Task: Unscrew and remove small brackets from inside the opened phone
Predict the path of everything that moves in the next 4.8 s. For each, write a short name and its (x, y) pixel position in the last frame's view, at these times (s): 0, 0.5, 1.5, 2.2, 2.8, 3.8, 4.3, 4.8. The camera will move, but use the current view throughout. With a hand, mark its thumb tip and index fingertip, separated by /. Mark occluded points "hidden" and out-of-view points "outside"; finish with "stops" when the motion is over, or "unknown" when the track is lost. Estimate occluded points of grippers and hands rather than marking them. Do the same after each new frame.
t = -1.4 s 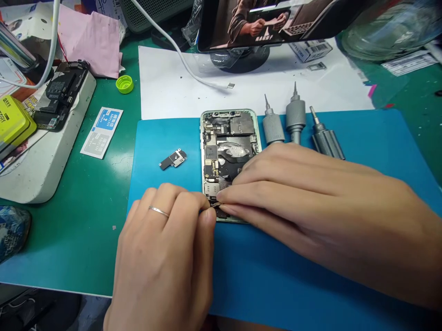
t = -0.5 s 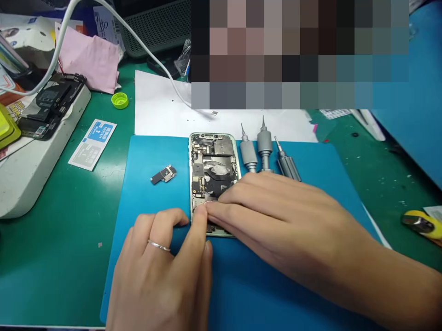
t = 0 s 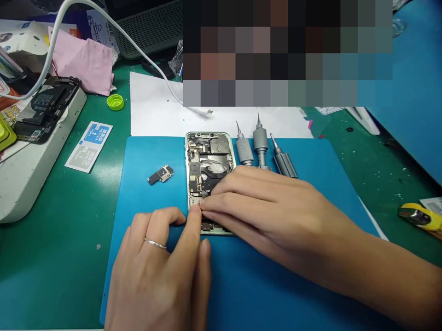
small thin metal bracket: (201, 208) (202, 208) (201, 213) (131, 278) hidden hidden (225, 275) hidden
left hand: (191, 240)/(200, 205) (190, 240)/(201, 205) (186, 241)/(200, 211) (95, 301)/(118, 201) (120, 255)/(142, 235) unknown
right hand: (207, 206)/(202, 211) (206, 206)/(204, 209) (210, 204)/(211, 217) (204, 241)/(193, 239) (159, 262)/(168, 261) (236, 291)/(223, 288) (234, 310)/(212, 283) unknown

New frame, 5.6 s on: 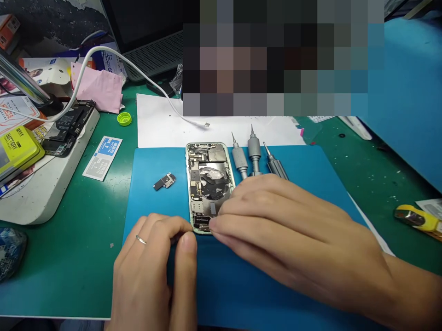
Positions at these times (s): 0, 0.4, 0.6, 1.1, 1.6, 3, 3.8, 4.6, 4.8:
small thin metal bracket: (204, 223) (202, 215) (201, 216) (200, 215) (198, 215) hidden (201, 242) (201, 213) (202, 214)
left hand: (183, 236)/(196, 243) (177, 243)/(193, 212) (177, 245)/(194, 210) (178, 243)/(199, 212) (185, 239)/(195, 207) (191, 250)/(216, 241) (187, 244)/(201, 266) (174, 238)/(187, 211) (175, 238)/(188, 211)
right hand: (222, 228)/(213, 233) (208, 214)/(208, 218) (208, 215)/(210, 221) (207, 211)/(207, 217) (210, 212)/(207, 214) (241, 260)/(198, 249) (231, 251)/(204, 249) (207, 209)/(207, 218) (208, 208)/(208, 218)

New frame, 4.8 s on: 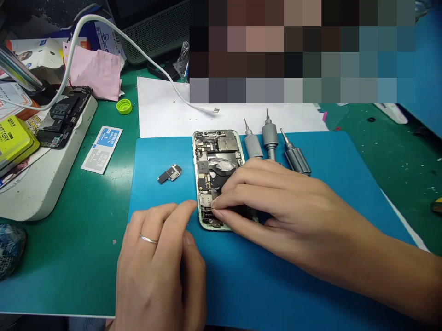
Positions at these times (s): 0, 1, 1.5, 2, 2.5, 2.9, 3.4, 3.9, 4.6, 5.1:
left hand: (181, 235)/(195, 206) (188, 237)/(207, 205) (192, 238)/(209, 206) (191, 240)/(210, 207) (191, 241)/(210, 206) (191, 238)/(205, 202) (193, 245)/(220, 221) (194, 244)/(220, 225) (192, 244)/(221, 226) (182, 235)/(191, 203)
right hand: (217, 202)/(216, 212) (214, 203)/(212, 210) (215, 202)/(212, 209) (215, 203)/(214, 211) (216, 201)/(217, 211) (218, 196)/(222, 208) (220, 197)/(224, 213) (217, 205)/(224, 221) (217, 215)/(213, 223) (221, 203)/(208, 208)

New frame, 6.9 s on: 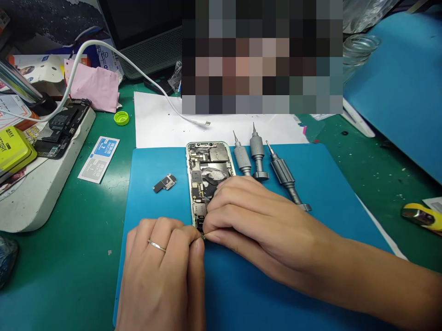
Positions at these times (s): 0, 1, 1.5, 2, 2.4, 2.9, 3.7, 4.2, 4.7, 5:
small thin metal bracket: (204, 236) (202, 239) (206, 217) (206, 216) (206, 217) (207, 214) (204, 215) (204, 214) (203, 216) hidden
left hand: (188, 241)/(200, 246) (185, 239)/(198, 249) (186, 238)/(195, 220) (191, 244)/(203, 214) (191, 244)/(204, 215) (192, 244)/(205, 215) (191, 243)/(204, 215) (191, 244)/(205, 215) (189, 244)/(198, 210) (190, 246)/(205, 214)
right hand: (206, 227)/(210, 236) (207, 234)/(205, 237) (209, 214)/(210, 220) (209, 209)/(210, 219) (209, 212)/(210, 220) (211, 206)/(211, 217) (209, 208)/(207, 216) (208, 208)/(206, 216) (212, 204)/(207, 211) (211, 205)/(206, 212)

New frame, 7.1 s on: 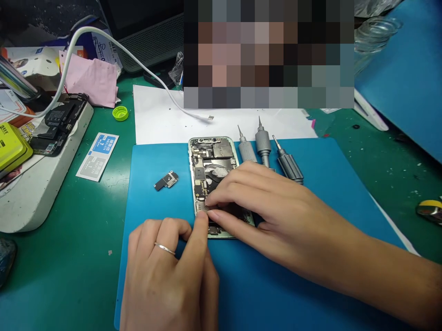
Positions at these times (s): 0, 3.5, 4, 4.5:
gray precision screwdriver: (262, 142) (262, 142) (307, 201) hidden
right hand: (212, 208)/(209, 211) (273, 171)/(256, 165) unknown

